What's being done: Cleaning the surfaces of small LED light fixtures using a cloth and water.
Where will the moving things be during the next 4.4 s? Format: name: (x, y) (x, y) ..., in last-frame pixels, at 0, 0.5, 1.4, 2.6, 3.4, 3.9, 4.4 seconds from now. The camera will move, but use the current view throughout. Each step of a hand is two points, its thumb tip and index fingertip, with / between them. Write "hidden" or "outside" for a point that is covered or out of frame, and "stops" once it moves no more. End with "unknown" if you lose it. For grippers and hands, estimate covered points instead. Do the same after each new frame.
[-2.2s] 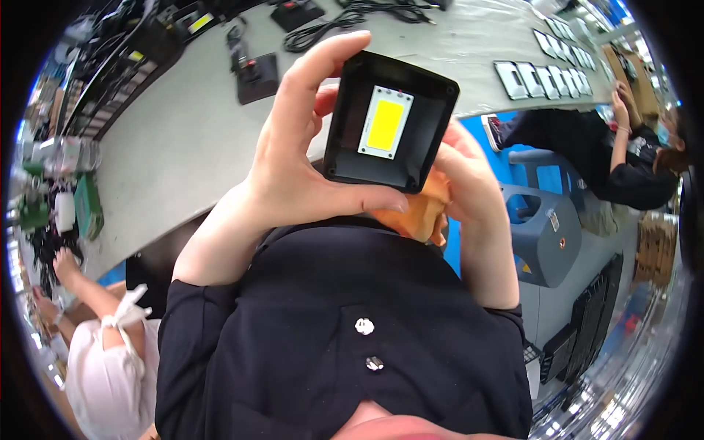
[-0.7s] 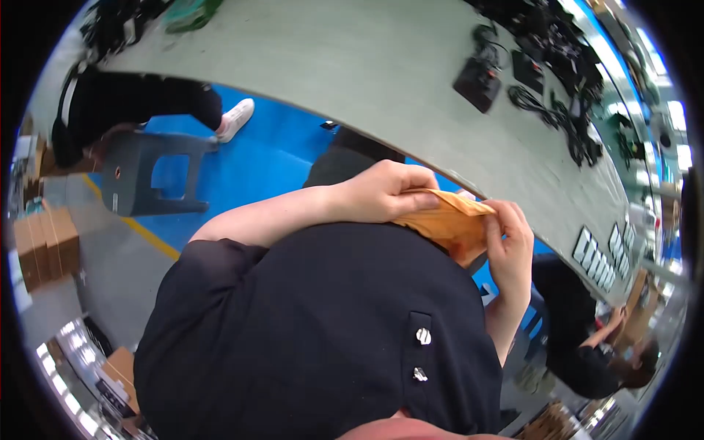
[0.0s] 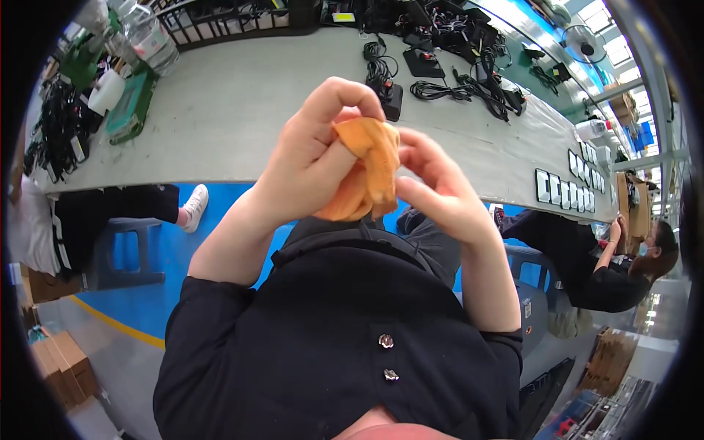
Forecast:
orange cleaning cloth: (365, 167) (377, 172) (493, 181) (536, 275) (539, 277) (544, 252) (522, 246)
clear plastic water bottle: (151, 42) (151, 42) outside (573, 228) (201, 12) (166, 23) (185, 23)
black LED light fixture: (389, 102) (389, 102) (389, 102) (389, 102) (389, 102) (389, 102) (347, 95)
left hand: (351, 133)/(370, 108) (338, 128)/(357, 113) (289, 33)/outside (545, 179)/(582, 204) (227, 20)/(197, 20) (195, 34)/(156, 29) (349, 109)/(362, 83)
right hand: (399, 183)/(391, 136) (431, 173)/(404, 156) (505, 183)/(500, 154) (541, 278)/(547, 256) (557, 276)/(561, 263) (556, 250)/(564, 233) (531, 249)/(537, 228)

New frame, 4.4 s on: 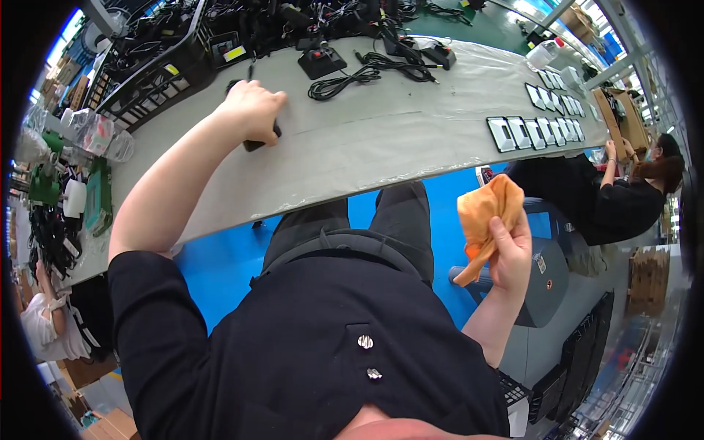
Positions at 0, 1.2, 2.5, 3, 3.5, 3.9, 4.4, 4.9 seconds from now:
orange cleaning cloth: (487, 216) (422, 188) (504, 205) (481, 239) (387, 213) (510, 177) (532, 191) (546, 242)
black LED light fixture: (257, 128) (387, 171) (511, 139) (465, 140) (459, 117) (447, 126) (497, 118) (506, 136)
left hand: (266, 139)/(272, 109) (371, 227)/(329, 121) (506, 107)/(492, 97) (423, 160)/(422, 122) (429, 114)/(451, 108) (412, 105)/(451, 97) (493, 151)/(495, 91) (508, 151)/(495, 121)
right hand: (497, 217)/(500, 190) (405, 229)/(404, 194) (462, 180)/(472, 164) (452, 176)/(453, 190) (388, 247)/(405, 222) (484, 205)/(500, 174) (522, 203)/(523, 191) (544, 244)/(542, 238)

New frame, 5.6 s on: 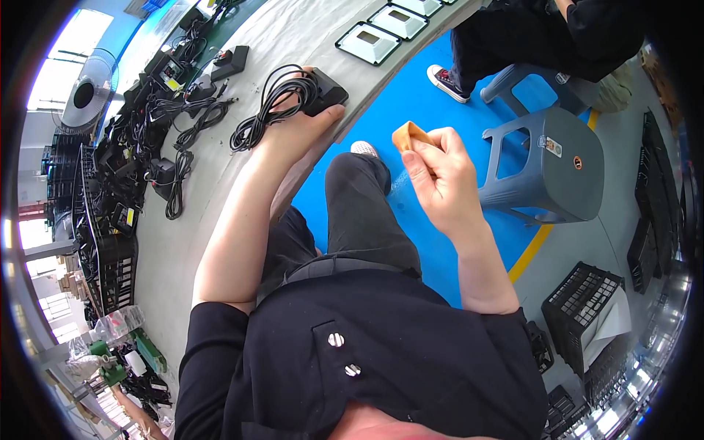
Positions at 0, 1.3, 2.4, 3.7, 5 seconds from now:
orange cleaning cloth: (408, 139) (404, 171) (283, 235) (137, 274) (297, 211)
black LED light fixture: (322, 92) (308, 127) (139, 299) stops
black LED light fixture: (162, 176) (162, 176) (162, 176) (125, 278) (221, 196)
left hand: (340, 111)/(308, 69) (327, 152)/(298, 134) (160, 302)/(150, 300) (113, 289)/(112, 246) (240, 246)/(180, 221)
right hand: (405, 156)/(403, 144) (403, 175)/(402, 168) (278, 240)/(283, 225) (161, 294)/(138, 287) (208, 163)/(247, 171)

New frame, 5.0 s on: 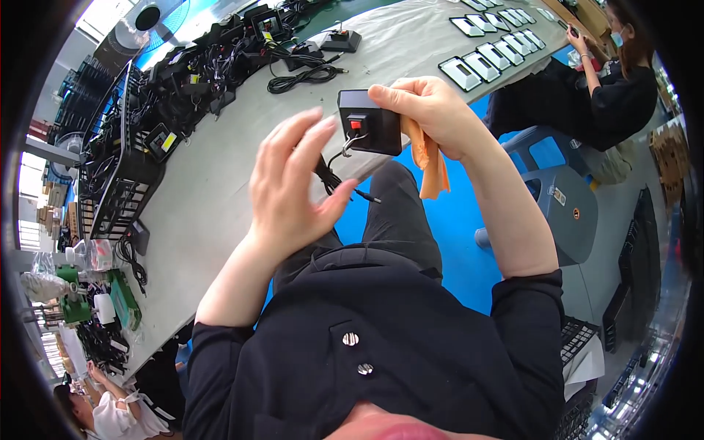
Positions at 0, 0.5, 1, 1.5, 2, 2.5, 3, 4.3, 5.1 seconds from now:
orange cleaning cloth: (427, 157) (466, 152) (509, 142) (512, 171) (499, 176) (485, 195) (423, 188) (441, 137) (352, 108)
black LED light fixture: (370, 121) (430, 119) (466, 70) (463, 75) (451, 76) (322, 126) (156, 216) (143, 229) (143, 229)
black LED light fixture: (341, 41) (341, 41) (341, 41) (341, 41) (341, 41) (341, 41) (341, 41) (308, 47) (335, 108)
left hand: (346, 179)/(330, 120) (415, 157)/(415, 96) (462, 96)/(438, 54) (458, 91)/(434, 58) (448, 91)/(431, 57) (327, 146)/(316, 108) (166, 234)/(133, 197) (316, 60)/(318, 42) (313, 118)/(326, 70)
right hand: (373, 90)/(386, 116) (432, 84)/(430, 110) (522, 107)/(503, 114) (524, 144)/(508, 160) (508, 147)/(494, 165) (499, 155)/(482, 165) (427, 154)/(419, 173) (438, 130)/(429, 128) (345, 145)/(348, 117)

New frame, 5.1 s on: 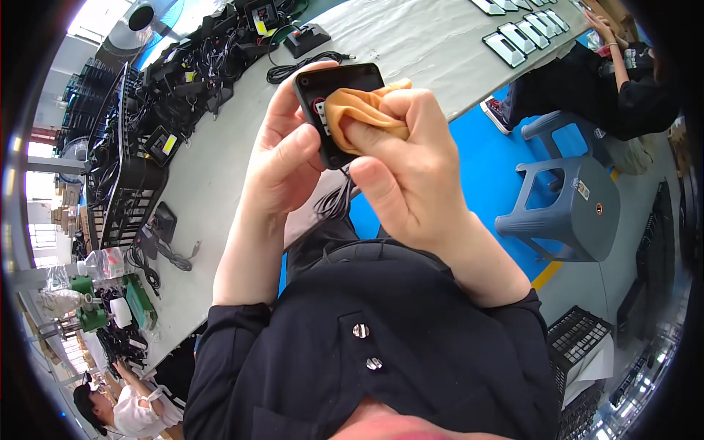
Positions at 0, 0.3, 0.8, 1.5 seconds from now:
orange cleaning cloth: (357, 114) (366, 119) (412, 117) (550, 150)
black LED light fixture: (339, 110) (338, 101) (373, 100) (492, 40)
left hand: (310, 131)/(326, 64) (329, 144)/(316, 56) (334, 139)/(349, 62) (503, 70)/(493, 11)
right hand: (349, 165)/(354, 124) (353, 185)/(359, 127) (394, 155)/(398, 117) (576, 127)/(557, 125)

